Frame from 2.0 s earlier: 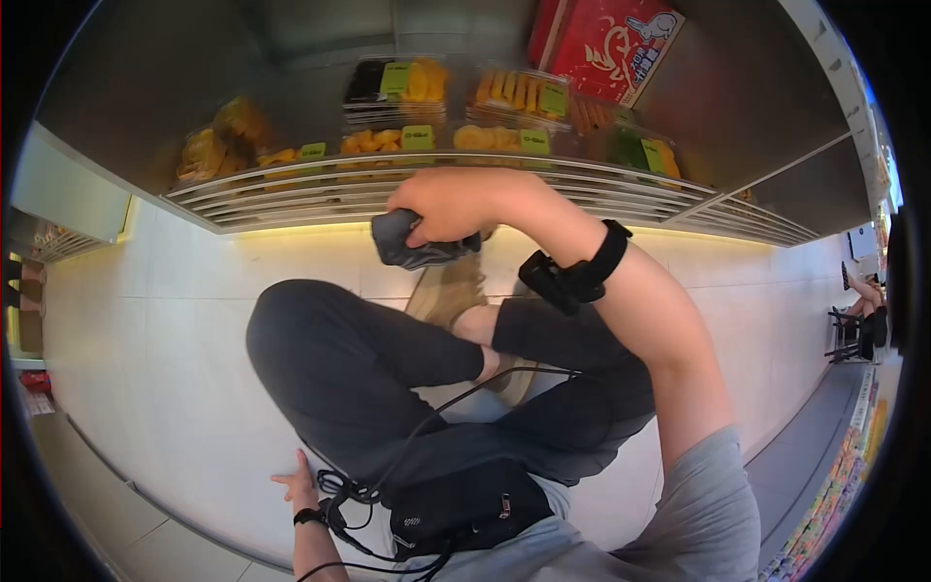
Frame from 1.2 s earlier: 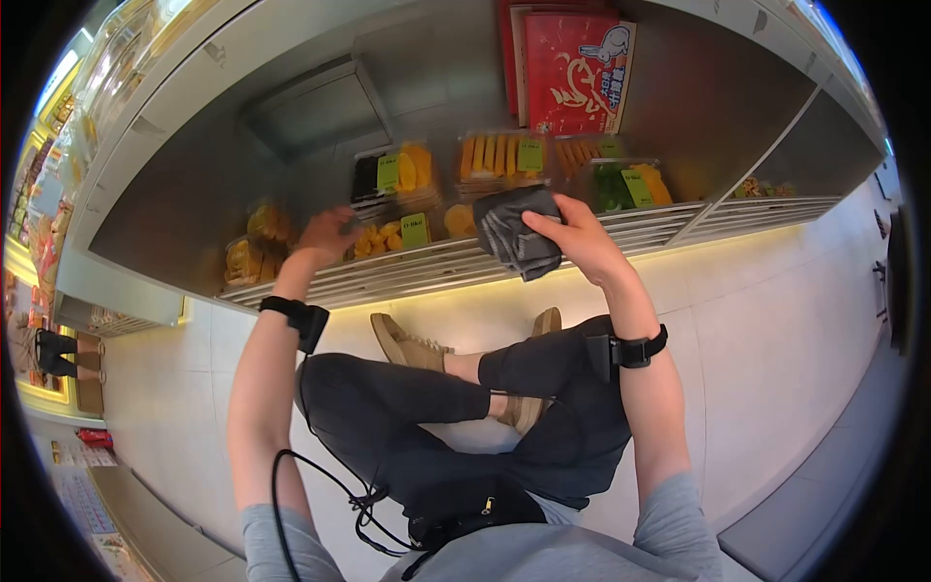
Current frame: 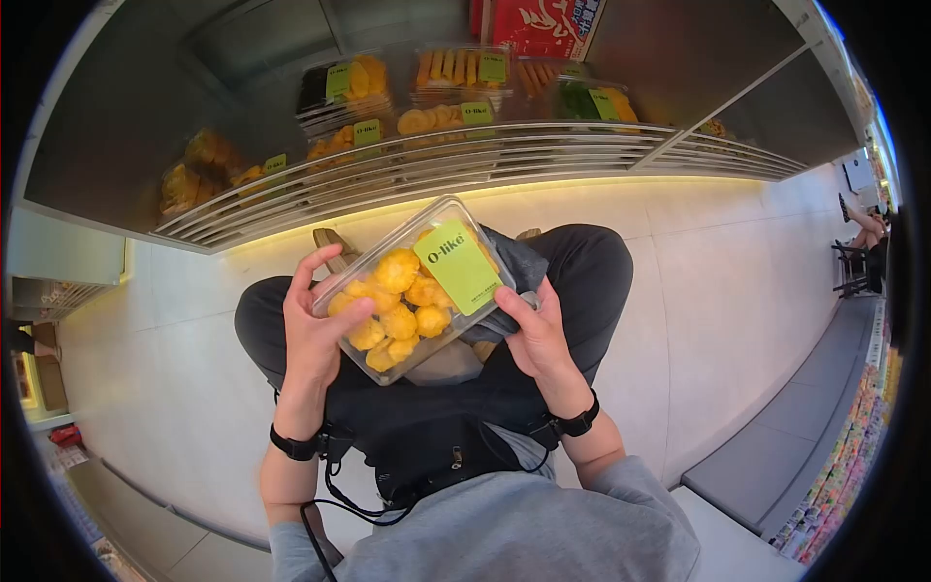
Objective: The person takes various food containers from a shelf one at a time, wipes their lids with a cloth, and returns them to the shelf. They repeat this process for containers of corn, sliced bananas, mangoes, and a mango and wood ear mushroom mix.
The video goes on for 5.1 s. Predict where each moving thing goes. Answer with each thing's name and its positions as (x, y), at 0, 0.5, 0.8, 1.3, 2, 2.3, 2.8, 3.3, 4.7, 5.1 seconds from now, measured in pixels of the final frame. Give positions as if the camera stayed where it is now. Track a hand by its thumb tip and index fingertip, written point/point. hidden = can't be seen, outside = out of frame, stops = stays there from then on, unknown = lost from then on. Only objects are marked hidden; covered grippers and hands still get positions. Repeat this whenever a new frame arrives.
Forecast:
dark gray cloth: (516, 269) (491, 272) (403, 272) (438, 251) (422, 271) (401, 301) (420, 230) (506, 281) (527, 263) (423, 294)
clear box of yellow chunks with green label: (413, 290) (406, 293) (400, 293) (393, 288) (389, 300) (403, 286) (427, 292) (404, 289) (434, 303) (424, 285)
left hand: (372, 304)/(344, 250) (393, 339)/(387, 284) (378, 353)/(376, 290) (374, 338)/(376, 271) (374, 345)/(372, 282) (383, 343)/(371, 269) (364, 310)/(377, 278) (335, 287)/(346, 265) (387, 316)/(386, 297) (371, 299)/(380, 289)
right hand: (505, 290)/(502, 255) (495, 303)/(506, 261) (435, 320)/(408, 276) (461, 296)/(442, 254) (455, 316)/(428, 279) (441, 347)/(406, 311) (495, 278)/(466, 262) (511, 290)/(464, 276) (521, 266)/(507, 258) (446, 346)/(427, 296)

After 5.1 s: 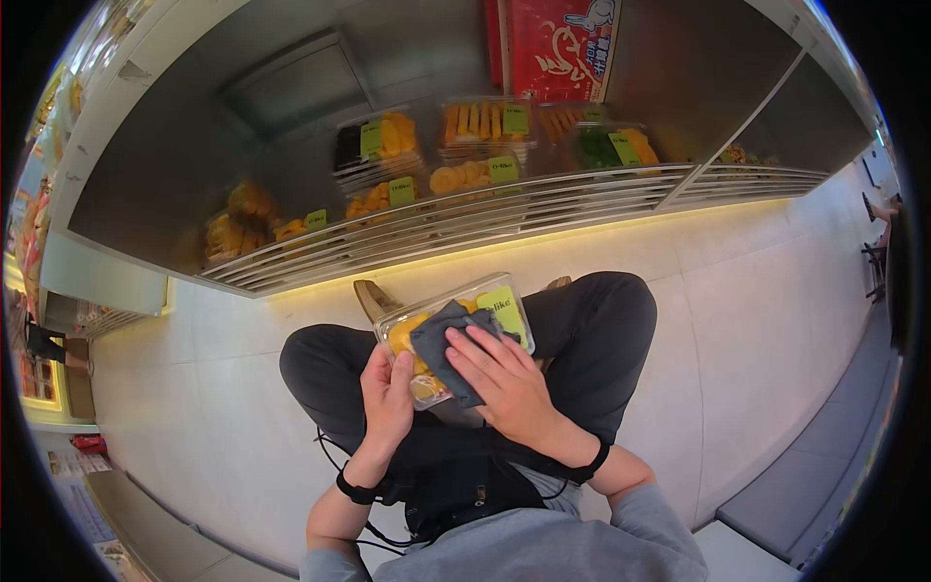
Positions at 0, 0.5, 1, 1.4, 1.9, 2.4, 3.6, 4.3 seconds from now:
dark gray cloth: (452, 346) (539, 358) (504, 345) (508, 332) (504, 330) (504, 332) (508, 335) (519, 324)
clear box of yellow chunks with green label: (452, 339) (458, 346) (366, 221) (367, 190) (381, 206) stops
clear box of banana slices with green label: (474, 175) (474, 175) (474, 175) (474, 175) (474, 175) (474, 175) (490, 145) (455, 305)
left hand: (405, 350)/(414, 341) (407, 355)/(416, 340) (304, 224)/(309, 210) (340, 172)/(319, 167) (360, 204)/(342, 191) (402, 215)/(394, 173) (470, 159)/(456, 135) (423, 325)/(416, 291)
right hand: (475, 393)/(456, 349) (520, 350)/(515, 333) (521, 331)/(509, 324) (514, 319)/(510, 315) (506, 324)/(504, 314) (505, 329)/(503, 319) (508, 332)/(506, 323) (508, 304)/(507, 286)

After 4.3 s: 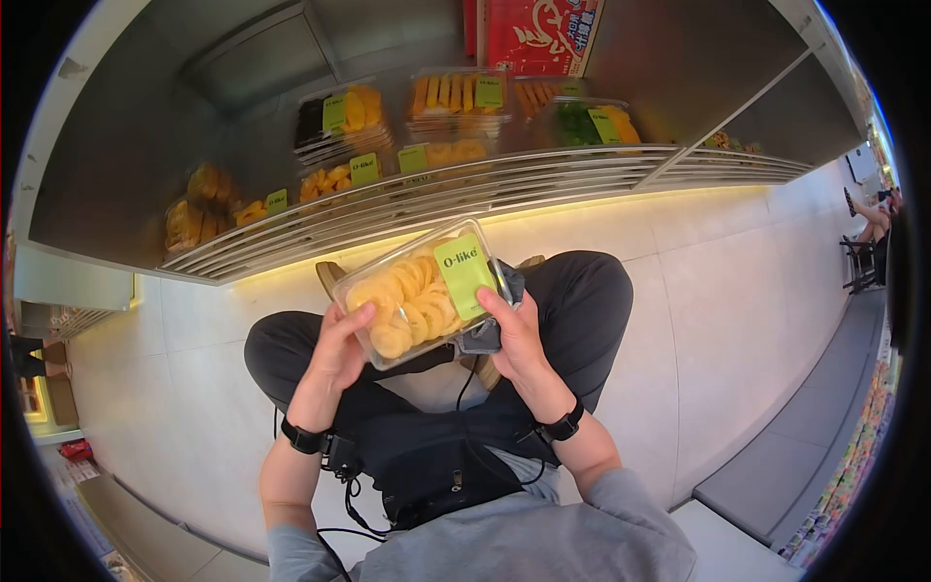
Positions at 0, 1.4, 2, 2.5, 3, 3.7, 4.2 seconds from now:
dark gray cloth: (492, 313) (376, 299) (412, 279) (365, 284) (351, 291) (453, 242) (457, 251)
clear box of banana slices with green label: (422, 294) (395, 276) (383, 283) (401, 288) (407, 281) stops
left hand: (388, 318)/(380, 278) (363, 331)/(362, 287) (353, 327)/(346, 293) (381, 329)/(375, 303) (377, 315)/(371, 288) (358, 298)/(370, 270) (370, 303)/(381, 280)
right hand: (480, 292)/(478, 272) (398, 343)/(367, 309) (428, 327)/(406, 288) (402, 324)/(368, 290) (394, 330)/(356, 300) (458, 297)/(451, 251) (458, 308)/(450, 256)

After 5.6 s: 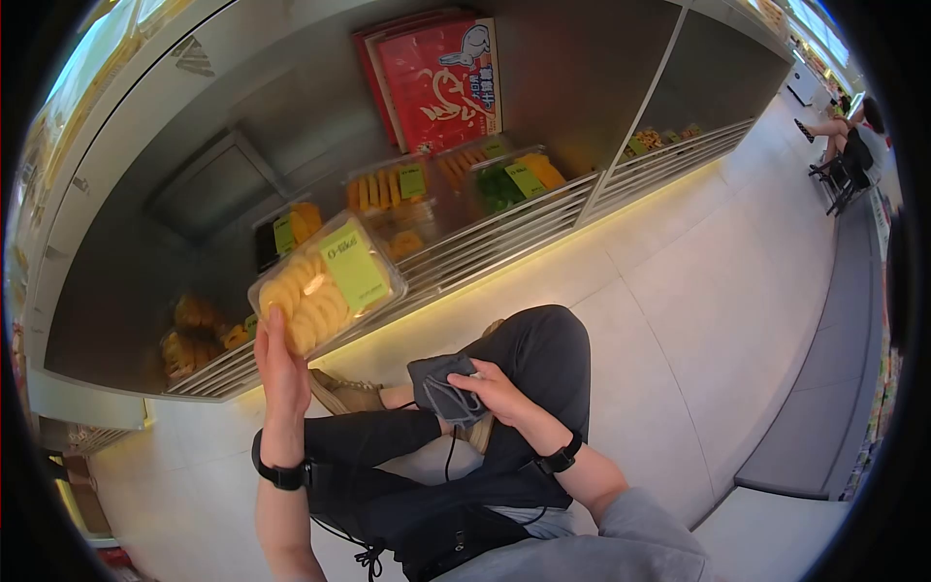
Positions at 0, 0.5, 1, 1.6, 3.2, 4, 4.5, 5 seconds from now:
dark gray cloth: (444, 387) (442, 389) (442, 388) (429, 390) (433, 405) stops
clear box of banana slices with green label: (326, 285) (384, 237) (388, 247) stops
left hand: (272, 310)/(284, 294) (357, 233)/(338, 220) (364, 271)/(345, 247) (425, 400)/(420, 380) outside outside outside outside
right hand: (451, 376)/(443, 372) (446, 384)/(439, 379) (446, 383)/(441, 375) (469, 350)/(439, 356) (441, 389)/(430, 384) (437, 397)/(429, 390) stops

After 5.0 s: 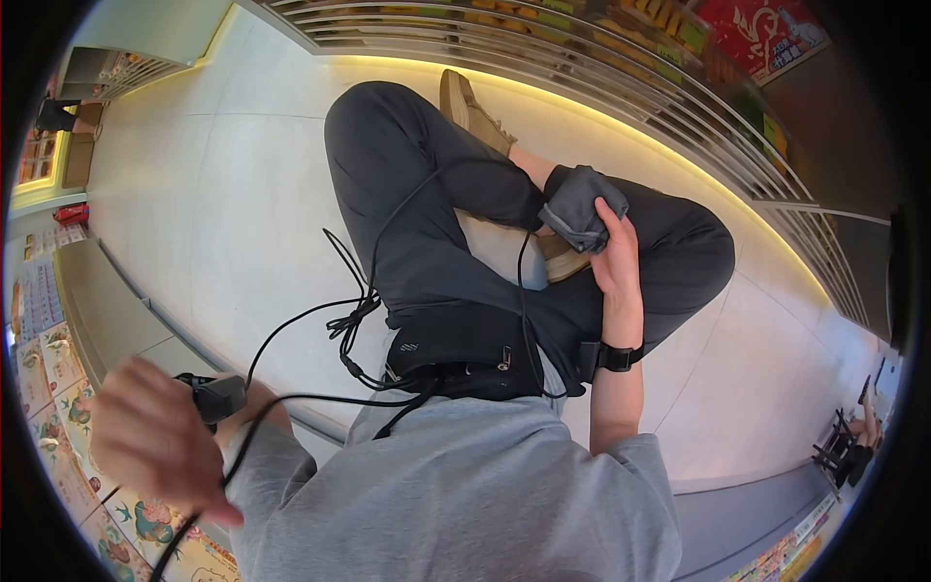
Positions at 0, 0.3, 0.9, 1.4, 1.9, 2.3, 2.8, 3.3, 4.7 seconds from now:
dark gray cloth: (582, 208) (571, 208) (551, 238) (556, 235) (560, 237) (555, 239) (557, 242) (563, 236) (565, 281)
left hand: (232, 504)/(214, 475) (232, 314)/(213, 317) (117, 279)/(144, 273) (322, 424)/(325, 420) (350, 409)/(345, 409) (250, 315)/(256, 330) (132, 297)/(140, 300) (344, 430)/(334, 434) outside
right hand: (603, 201)/(593, 189) (594, 200)/(584, 189) (560, 217)/(549, 209) (564, 220)/(554, 212) (571, 222)/(560, 213) (567, 222)/(557, 211) (569, 222)/(559, 211) (571, 221)/(561, 211) (573, 268)/(573, 246)

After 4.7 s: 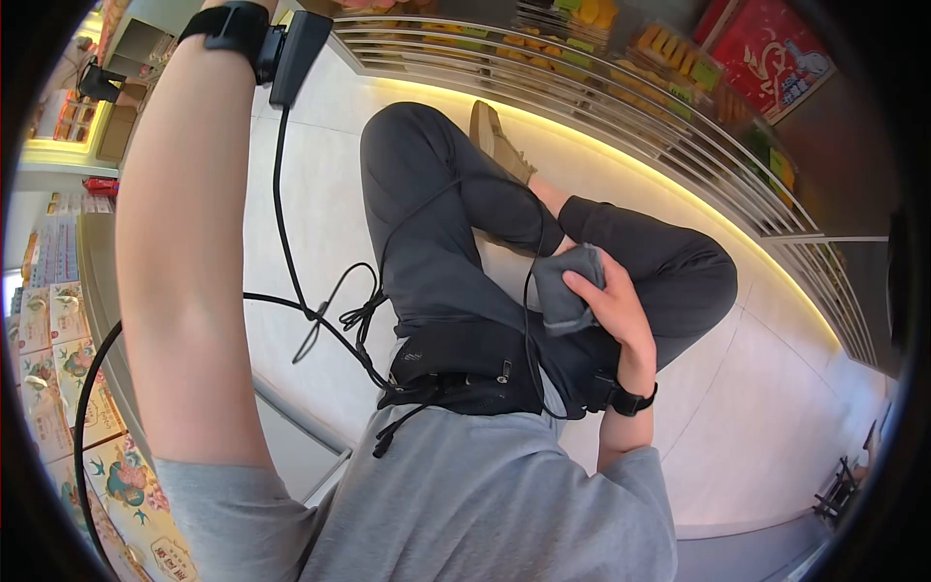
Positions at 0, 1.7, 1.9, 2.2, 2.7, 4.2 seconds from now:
dark gray cloth: (567, 288) (622, 343) (622, 343) (622, 343) (622, 343) (599, 351)

